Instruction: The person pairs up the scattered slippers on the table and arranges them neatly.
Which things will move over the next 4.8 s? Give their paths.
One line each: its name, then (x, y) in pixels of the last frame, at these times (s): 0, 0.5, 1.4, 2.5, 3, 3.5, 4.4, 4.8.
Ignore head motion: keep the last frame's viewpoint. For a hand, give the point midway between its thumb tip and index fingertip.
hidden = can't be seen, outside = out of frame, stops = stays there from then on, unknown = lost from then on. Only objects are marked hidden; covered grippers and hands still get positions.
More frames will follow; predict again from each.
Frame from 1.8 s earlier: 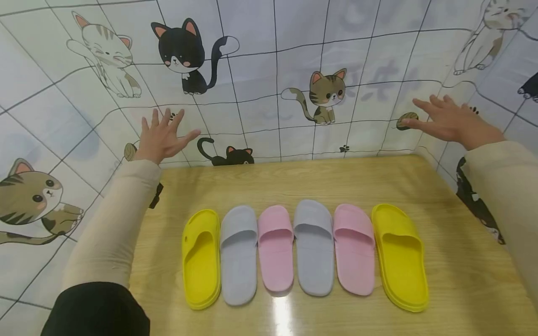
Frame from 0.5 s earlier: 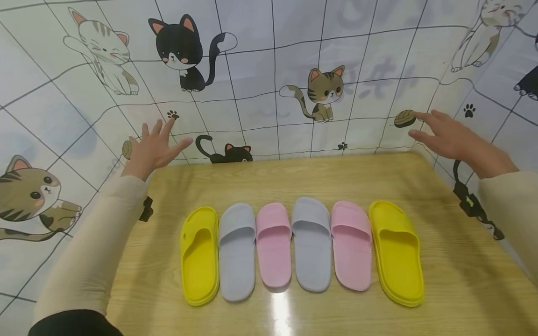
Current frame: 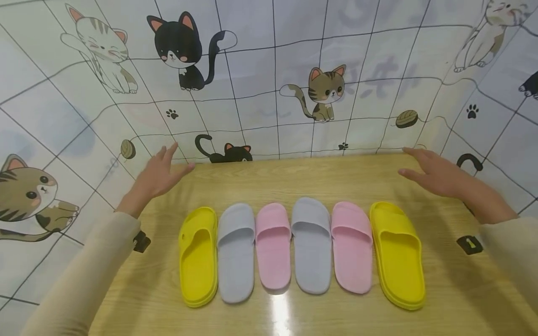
yellow slipper: (398, 255) (398, 255) (398, 255) (394, 207) (393, 192) (392, 185) stops
left hand: (187, 153) (201, 201) (209, 225) (210, 224) (210, 224) (210, 224) (210, 221) (209, 216)
right hand: (404, 159) (394, 210) (386, 220) (383, 182) (385, 172) (384, 167) (381, 170) (382, 172)

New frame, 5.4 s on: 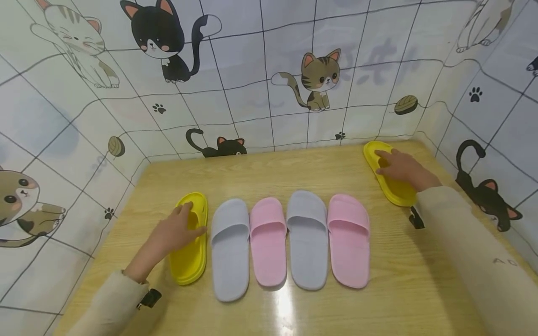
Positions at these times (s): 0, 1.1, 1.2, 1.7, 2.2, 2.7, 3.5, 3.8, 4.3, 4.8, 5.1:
yellow slipper: (190, 238) (190, 223) (190, 223) (190, 220) (193, 209) (199, 192) (201, 188) (203, 186) (213, 182) (227, 180) (232, 180)
left hand: (200, 216) (203, 201) (203, 201) (204, 199) (204, 189) (209, 177) (213, 180) (216, 178) (226, 174) (239, 171) (243, 170)

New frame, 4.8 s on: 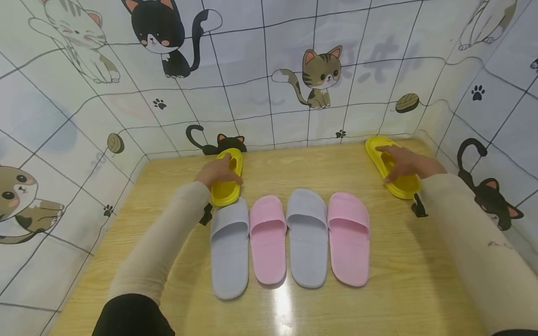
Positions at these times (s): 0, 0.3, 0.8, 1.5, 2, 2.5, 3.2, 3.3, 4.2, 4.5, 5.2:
yellow slipper: (227, 177) (232, 177) (242, 175) (258, 175) (266, 173) (278, 173) (300, 170) (304, 170) (327, 169) (335, 169) (351, 170)
left hand: (239, 168) (243, 167) (253, 166) (270, 165) (278, 163) (290, 161) (311, 158) (315, 159) (337, 158) (346, 158) (358, 160)

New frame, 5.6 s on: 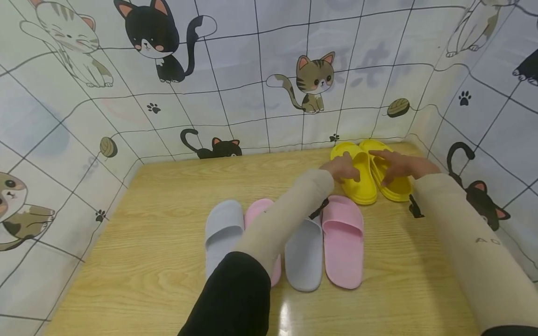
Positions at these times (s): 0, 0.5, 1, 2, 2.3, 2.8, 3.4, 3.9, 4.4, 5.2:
pink slipper: (263, 238) (263, 238) (263, 238) (263, 238) (263, 238) (263, 238) (254, 247) (247, 252) stops
left hand: (358, 167) (356, 169) (344, 159) (271, 207) (273, 216) (279, 224) (277, 225) (272, 227) (265, 226) (271, 251)
right hand: (380, 169) (379, 169) (379, 169) (376, 159) (344, 187) (328, 215) (323, 219) (316, 221) (315, 221) (318, 238)

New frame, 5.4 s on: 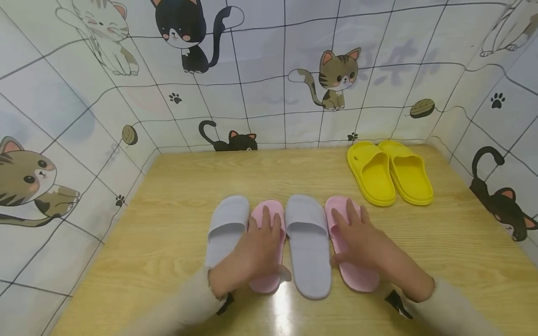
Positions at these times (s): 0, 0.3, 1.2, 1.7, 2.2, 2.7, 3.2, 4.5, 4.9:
pink slipper: (266, 246) (267, 246) (265, 238) (264, 232) (263, 227) (265, 217) (266, 200) (294, 173) (300, 171)
pink slipper: (352, 244) (352, 244) (348, 223) (344, 206) (341, 192) (339, 183) (338, 176) stops
left hand: (289, 249) (287, 242) (285, 230) (282, 225) (282, 217) (283, 207) (282, 191) (311, 171) (315, 171)
right hand: (335, 238) (341, 249) (337, 229) (333, 212) (331, 196) (330, 185) (330, 177) stops

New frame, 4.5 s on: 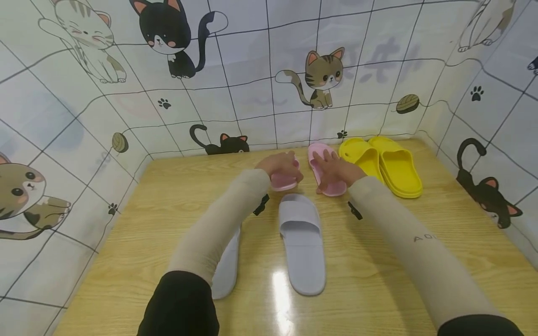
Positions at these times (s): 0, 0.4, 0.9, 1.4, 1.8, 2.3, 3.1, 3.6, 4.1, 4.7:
pink slipper: (284, 173) (291, 170) stops
gray slipper: (226, 256) (226, 256) (226, 256) (226, 256) (226, 256) (226, 256) (226, 256) (219, 245) (215, 247) (219, 242)
left hand: (302, 170) (306, 170) (311, 171) (311, 174) (311, 172) (304, 156) (246, 211) (242, 223) (240, 227) (238, 223)
right hand: (319, 171) (319, 172) (323, 172) (322, 171) (323, 169) (320, 168) (288, 223) (284, 231) (285, 250) (285, 266)

